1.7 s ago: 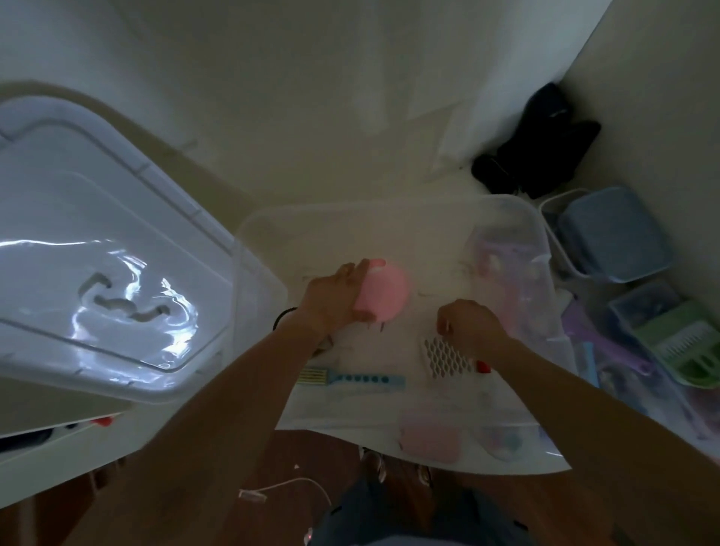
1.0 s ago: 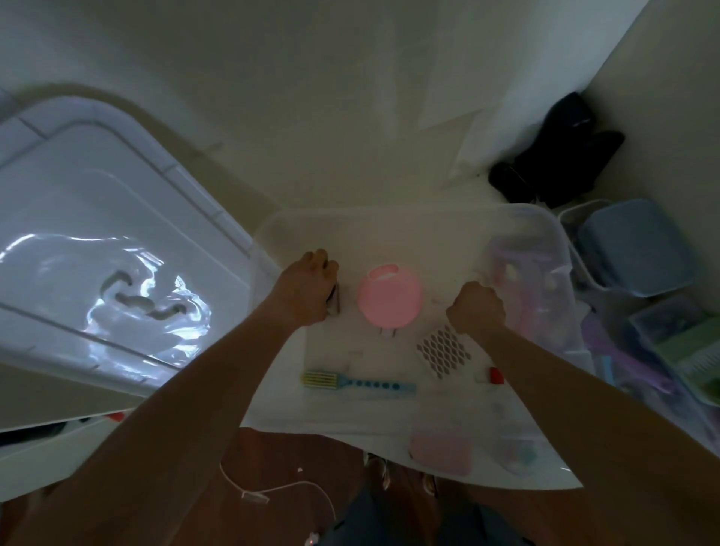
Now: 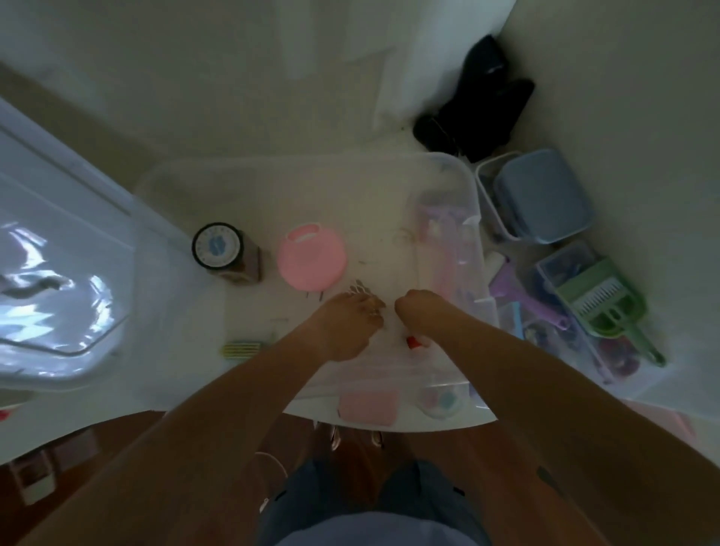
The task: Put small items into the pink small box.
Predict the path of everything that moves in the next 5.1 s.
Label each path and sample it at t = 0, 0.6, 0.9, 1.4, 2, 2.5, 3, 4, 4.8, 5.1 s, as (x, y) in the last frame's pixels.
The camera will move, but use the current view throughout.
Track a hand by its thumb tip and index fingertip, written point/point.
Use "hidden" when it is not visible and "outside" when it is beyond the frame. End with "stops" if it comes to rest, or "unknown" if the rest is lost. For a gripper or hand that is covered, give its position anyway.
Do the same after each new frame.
small red bottle with black cap: (413, 341) (445, 337) (429, 450) (484, 469) (671, 533) outside hidden outside hidden hidden
small pink square box: (368, 405) (368, 405) (368, 405) (368, 396) (416, 442) hidden (527, 219) (557, 345) (548, 406) (517, 350)
left hand: (356, 346)/(372, 328) (415, 335)/(428, 329) (359, 445)/(361, 451) (363, 389)/(346, 386) (345, 384)/(350, 368) unknown
right hand: (417, 337)/(409, 318) (448, 359)/(454, 331) (417, 464)/(414, 450) (382, 407)/(394, 394) outside/(528, 409) unknown

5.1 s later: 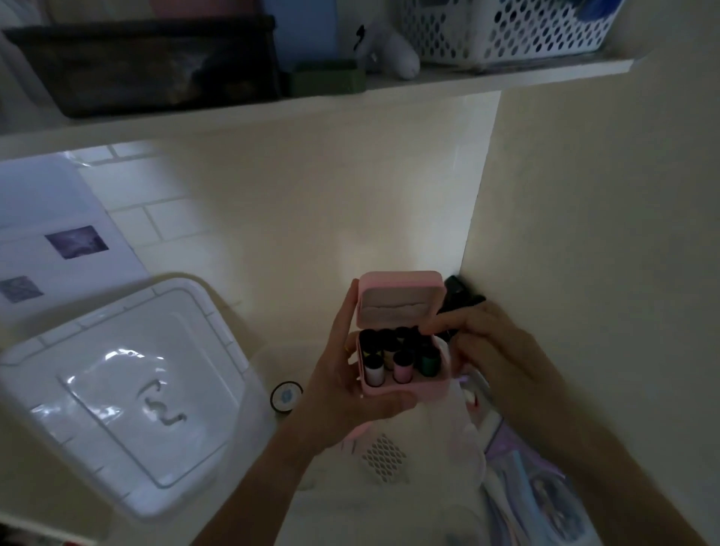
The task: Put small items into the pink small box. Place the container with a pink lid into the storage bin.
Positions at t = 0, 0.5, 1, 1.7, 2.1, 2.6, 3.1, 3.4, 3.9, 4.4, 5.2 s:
round container with pink lid: (357, 431) (357, 431) (357, 431) (357, 431) (357, 431) (357, 431) (357, 431) (357, 431) (357, 431) (357, 431) (357, 398)
small pink square box: (403, 355) (404, 353) (401, 349) (395, 357) (393, 374) (387, 359) (382, 366) (407, 481) (392, 543) stops
left hand: (406, 403)/(358, 289) (411, 399)/(361, 286) (406, 390)/(366, 286) (395, 354)/(386, 316) (396, 363)/(387, 347) (389, 359)/(379, 357) (387, 367)/(382, 371) (401, 500)/(376, 473) (378, 541)/(372, 534) (343, 524)/(344, 531) (362, 396)/(336, 409)
right hand: (466, 337)/(430, 338) (430, 350)/(426, 340) (471, 321)/(469, 316) (429, 343)/(429, 311) (427, 345)/(422, 341) (444, 358)/(439, 357) (418, 397)/(425, 383) (440, 498)/(447, 467) outside/(417, 533) (406, 536)/(406, 526) (379, 452)/(392, 431)

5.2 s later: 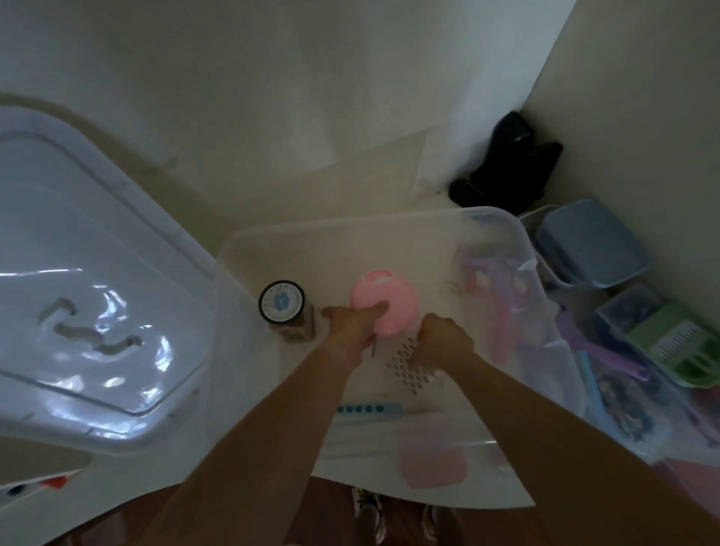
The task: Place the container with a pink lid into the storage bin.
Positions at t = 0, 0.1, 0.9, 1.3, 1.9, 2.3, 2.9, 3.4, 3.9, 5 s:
round container with pink lid: (384, 302) (385, 295) outside (121, 476) (180, 441) stops
small white perforated basket: (413, 366) (423, 351) (135, 541) (178, 481) (222, 419) hidden hidden hidden hidden hidden
jar with black-rimmed lid: (287, 310) (287, 310) (287, 310) (287, 310) (287, 310) (287, 310) (287, 310) (299, 313) (311, 261) (398, 212)
blue brush with yellow head: (354, 409) (354, 409) (354, 409) (354, 409) (354, 409) (354, 409) (354, 409) (328, 410) (349, 369) (424, 232)
left hand: (389, 298)/(348, 307) (389, 286)/(359, 300) outside/(97, 544) (143, 481)/(149, 482) (170, 454)/(152, 471) (207, 422)/(180, 387) (403, 403)/(365, 385) (287, 334)/(295, 280) (323, 281)/(305, 234) (404, 227)/(398, 190)
right hand: (411, 360)/(425, 334) (414, 348)/(437, 321) (140, 543)/outside unknown

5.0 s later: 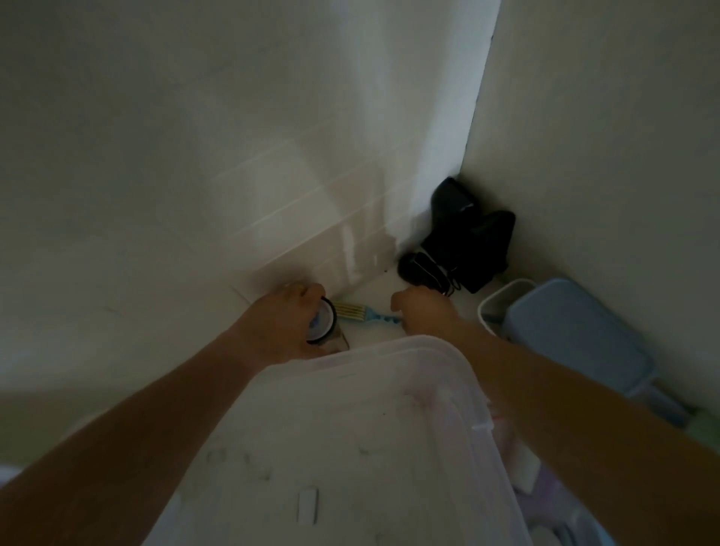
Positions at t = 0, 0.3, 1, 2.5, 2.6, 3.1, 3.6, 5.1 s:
blue brush with yellow head: (377, 315) (400, 321) stops
long clear case with blue and red rolls: (712, 494) (712, 494) (712, 494) outside outside hidden outside (240, 502)
left hand: (328, 349)/(318, 297) (418, 327)/(381, 279) (699, 481)/(651, 433) (716, 455)/(691, 419) outside unknown
right hand: (408, 316)/(399, 306) (504, 332)/(493, 314) outside outside outside unknown

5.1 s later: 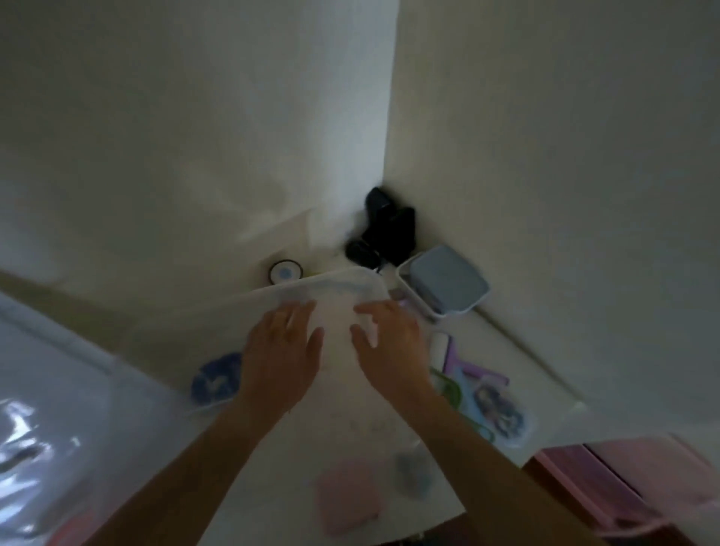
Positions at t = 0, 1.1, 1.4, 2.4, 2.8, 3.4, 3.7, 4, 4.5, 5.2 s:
white container with gray-blue lid: (443, 281) (474, 245) (407, 237) (343, 366) (359, 361) (354, 344) (352, 342) stops
left hand: (315, 331)/(306, 311) (465, 225)/(439, 222) (374, 206)/(345, 220) (321, 339)/(318, 342) (332, 336)/(330, 325) (335, 363)/(320, 335) (335, 356)/(326, 335) (375, 355)/(360, 329) (476, 453)/(479, 423) (480, 392)/(475, 371)
right hand: (354, 328)/(356, 309) (490, 249)/(498, 248) (450, 230)/(445, 235) (342, 384)/(350, 376) (360, 375)/(366, 375) (349, 355)/(358, 362) (360, 348)/(366, 354) (403, 358)/(408, 352) (506, 425)/(511, 416) (479, 384)/(474, 368)

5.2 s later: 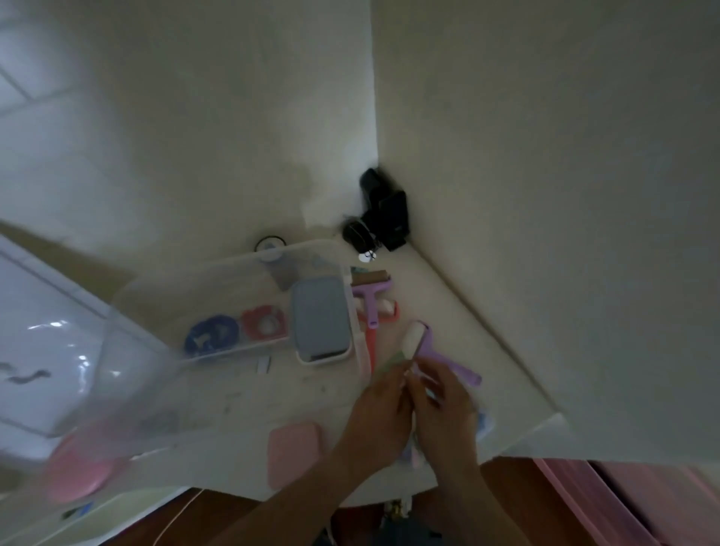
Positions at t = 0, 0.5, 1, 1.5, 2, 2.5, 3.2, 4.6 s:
round container with pink lid: (81, 464) (81, 464) (81, 464) (84, 461) outside (112, 368) (201, 378) (261, 308)
small white perforated basket: hidden hidden (25, 451) (145, 418) (6, 476) (193, 368) (263, 381) (304, 296)
left hand: (411, 383)/(418, 363) (199, 374)/(190, 348) (7, 476)/outside (73, 463)/(56, 477) outside (89, 361)/(96, 340) (191, 371)/(175, 360) (240, 320)/(244, 320)
right hand: (414, 376)/(415, 360) (225, 368)/(235, 333) (14, 461)/(20, 426) (119, 505)/(135, 436) outside/(24, 441) (157, 385)/(205, 346) (248, 366)/(257, 361) (311, 304)/(311, 290)

